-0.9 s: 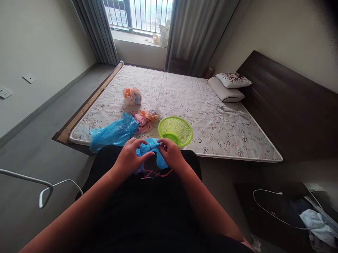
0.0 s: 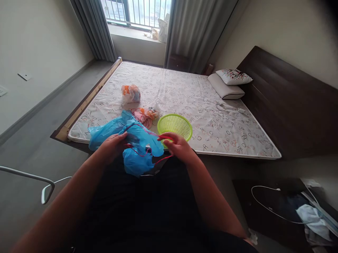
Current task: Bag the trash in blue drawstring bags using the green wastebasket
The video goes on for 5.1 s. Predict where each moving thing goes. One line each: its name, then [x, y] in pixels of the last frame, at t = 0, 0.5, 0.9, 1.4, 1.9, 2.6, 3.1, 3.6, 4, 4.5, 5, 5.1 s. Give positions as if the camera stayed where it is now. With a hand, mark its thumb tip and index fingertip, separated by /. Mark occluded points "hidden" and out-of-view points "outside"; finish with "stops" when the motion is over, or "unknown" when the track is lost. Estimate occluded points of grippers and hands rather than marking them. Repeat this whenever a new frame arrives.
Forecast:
blue drawstring bag with red string: [141, 149] [138, 155] [150, 153] [152, 148] [152, 153] [156, 156] [153, 155] [157, 154] [151, 163] [151, 166] [147, 160] [150, 157]
left hand: [129, 131]/[133, 137] [144, 147]/[148, 138] [145, 149]/[141, 133] [133, 136]/[134, 132] [151, 136]/[150, 136] [140, 144]/[137, 137] [131, 141]/[130, 142] unknown
right hand: [162, 140]/[159, 138] [147, 148]/[148, 141] [163, 144]/[162, 140] [167, 142]/[177, 142] [153, 155]/[151, 155] [178, 136]/[179, 137] [175, 138]/[175, 140] [131, 190]/[122, 173] [167, 152]/[162, 152] [152, 160]/[158, 145] [161, 146]/[157, 144] [168, 141]/[166, 140]

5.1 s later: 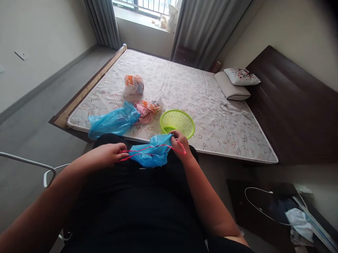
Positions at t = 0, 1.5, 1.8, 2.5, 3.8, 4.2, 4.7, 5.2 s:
blue drawstring bag with red string: [152, 151] [194, 113] [189, 121] [178, 125] [174, 130] [174, 127] [168, 130] [170, 129]
right hand: [170, 137]/[168, 135] [249, 123]/[244, 120] [188, 127]/[184, 126] [175, 113]/[174, 116] [197, 132]/[197, 133] [195, 120]/[193, 117] [182, 121]/[182, 122] [188, 122]/[183, 122]

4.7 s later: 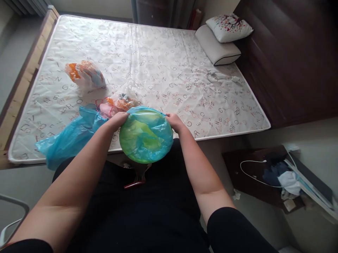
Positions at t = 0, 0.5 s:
right hand: [161, 119]/[161, 120] [168, 121]/[163, 120]

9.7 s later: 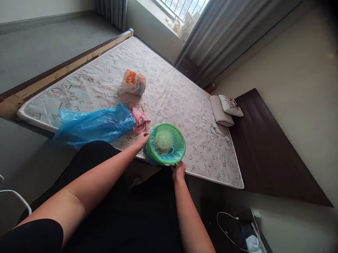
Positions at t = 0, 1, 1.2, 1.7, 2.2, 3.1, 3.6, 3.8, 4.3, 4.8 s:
blue drawstring bag with red string: [165, 145] [159, 153] [158, 151] [158, 152] [155, 166] [168, 150] [177, 154] [184, 159] [193, 157] [200, 162]
green plastic wastebasket: [165, 145] [203, 185] [242, 211] [240, 205] [262, 237] [269, 217] stops
small clear-and-orange bag of trash: [164, 143] [184, 173] [194, 179] [195, 179] [199, 191] [210, 179] [210, 179] [210, 179] hidden hidden
left hand: [153, 135]/[150, 135] [136, 144]/[132, 152] [142, 146]/[134, 149] [142, 148]/[130, 133] [154, 140]/[148, 129] [161, 174]/[168, 154] [161, 159]/[157, 152] [170, 151]/[163, 149] [180, 121]/[174, 119] [170, 108]/[163, 91]

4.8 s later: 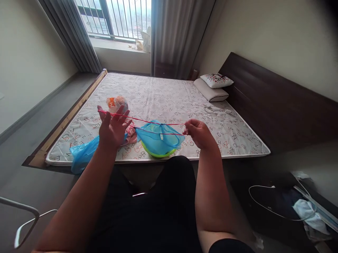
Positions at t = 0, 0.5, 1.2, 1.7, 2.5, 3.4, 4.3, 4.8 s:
blue drawstring bag with red string: [160, 138] [161, 138] [159, 149] [165, 147] [161, 149] [162, 148] [160, 147] [158, 147]
left hand: [111, 110]/[108, 102] [124, 114]/[121, 106] [147, 122]/[153, 143] [161, 145]/[166, 140] [145, 128]/[150, 136] unknown
right hand: [184, 123]/[186, 128] [189, 115]/[195, 100] [152, 136]/[152, 121] [169, 120]/[170, 115] [151, 143]/[151, 136] [155, 142]/[156, 143] [155, 154]/[158, 153] [150, 162]/[153, 160]

